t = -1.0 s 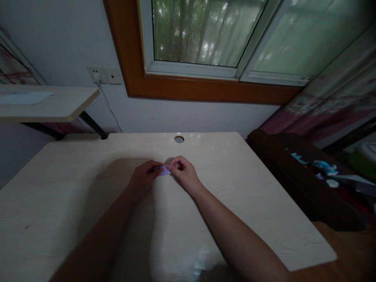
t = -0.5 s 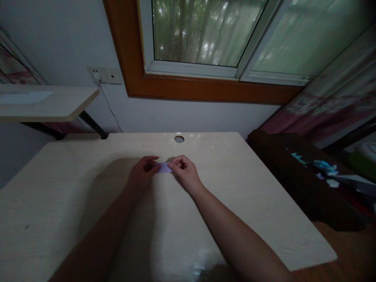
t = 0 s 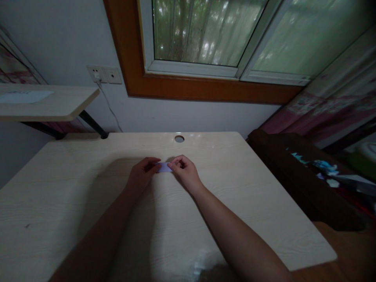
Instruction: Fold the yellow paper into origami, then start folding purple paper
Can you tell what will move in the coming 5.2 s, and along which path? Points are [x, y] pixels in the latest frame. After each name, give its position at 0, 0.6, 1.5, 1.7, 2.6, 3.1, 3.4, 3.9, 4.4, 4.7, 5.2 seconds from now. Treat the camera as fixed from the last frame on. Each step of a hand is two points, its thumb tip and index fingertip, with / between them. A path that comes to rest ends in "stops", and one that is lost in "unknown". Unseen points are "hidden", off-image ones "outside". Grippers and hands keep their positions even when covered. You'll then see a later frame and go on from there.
left hand: [160, 166]/[159, 161] [161, 167]/[160, 164] [162, 168]/[164, 165] [160, 167]/[163, 163] [158, 166]/[165, 161] [158, 166]/[166, 161] [158, 167]/[166, 162] [157, 165]/[165, 161] [159, 167]/[167, 161] [159, 167]/[167, 161] [160, 167]/[163, 162]

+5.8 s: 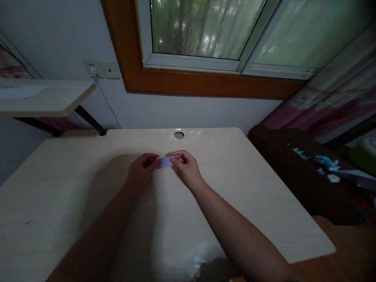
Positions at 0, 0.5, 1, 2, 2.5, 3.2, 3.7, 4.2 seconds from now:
right hand: [172, 159]/[172, 156] [172, 159]/[172, 157] [171, 159]/[170, 155] [170, 162]/[170, 155] [167, 164]/[167, 158] stops

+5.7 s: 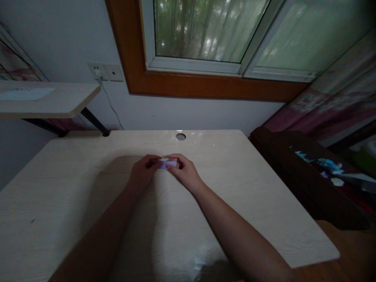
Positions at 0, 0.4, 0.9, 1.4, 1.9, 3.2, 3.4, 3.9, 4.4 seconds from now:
left hand: [162, 163]/[160, 159] [162, 164]/[161, 161] [163, 165]/[162, 162] [160, 161]/[158, 160] [158, 160]/[160, 161] [164, 168]/[161, 170] [163, 169]/[160, 171] [164, 172]/[160, 174] [165, 171]/[162, 174]
right hand: [168, 166]/[167, 158] [168, 167]/[167, 161] [169, 167]/[166, 162] [166, 171]/[163, 164] [168, 166]/[167, 166] [167, 167]/[167, 168] [167, 167]/[167, 162] [168, 167]/[168, 161] [169, 166]/[170, 160]

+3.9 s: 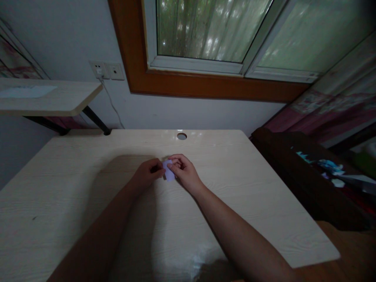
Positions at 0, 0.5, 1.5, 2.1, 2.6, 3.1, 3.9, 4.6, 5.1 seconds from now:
folded purple paper: [169, 170] [169, 169] [168, 171] [168, 172] [166, 167] [167, 167] [167, 167] [165, 167] [163, 162]
left hand: [165, 172]/[161, 173] [166, 170]/[163, 173] [165, 167]/[162, 169] [164, 166]/[161, 169] [161, 161]/[158, 165] [162, 162]/[159, 165] [163, 164]/[160, 169] [162, 164]/[160, 166] [158, 160]/[156, 163]

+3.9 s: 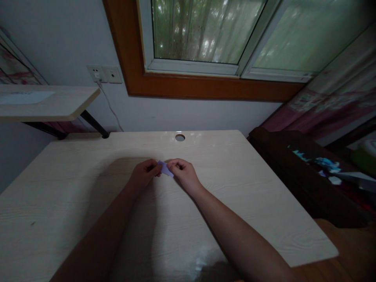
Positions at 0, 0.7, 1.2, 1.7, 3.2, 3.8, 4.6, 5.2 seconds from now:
left hand: [162, 166]/[159, 171] [161, 166]/[159, 169] [156, 162]/[155, 165] [162, 168]/[160, 170] [163, 169]/[162, 172] [157, 165]/[156, 168] [159, 167]/[159, 170] [158, 163]/[159, 162]
right hand: [169, 166]/[167, 168] [169, 168]/[166, 168] [170, 162]/[168, 161] [167, 168]/[167, 169] [167, 169]/[166, 169] [177, 162]/[174, 162] [171, 167]/[170, 168] [174, 163]/[174, 166]

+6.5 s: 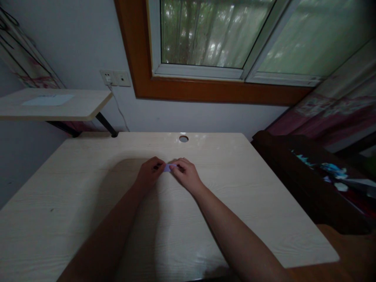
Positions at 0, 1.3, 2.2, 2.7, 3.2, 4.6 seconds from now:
folded purple paper: [168, 168] [171, 166] [170, 166] [169, 164] [172, 161] [168, 164]
left hand: [165, 165]/[164, 167] [167, 166]/[166, 170] [164, 165]/[164, 168] [164, 163]/[164, 166] [157, 159]/[159, 161] [164, 164]/[163, 166]
right hand: [172, 166]/[169, 168] [172, 164]/[170, 166] [177, 163]/[174, 164] [175, 162]/[173, 164] [182, 159]/[180, 162] [180, 160]/[178, 161]

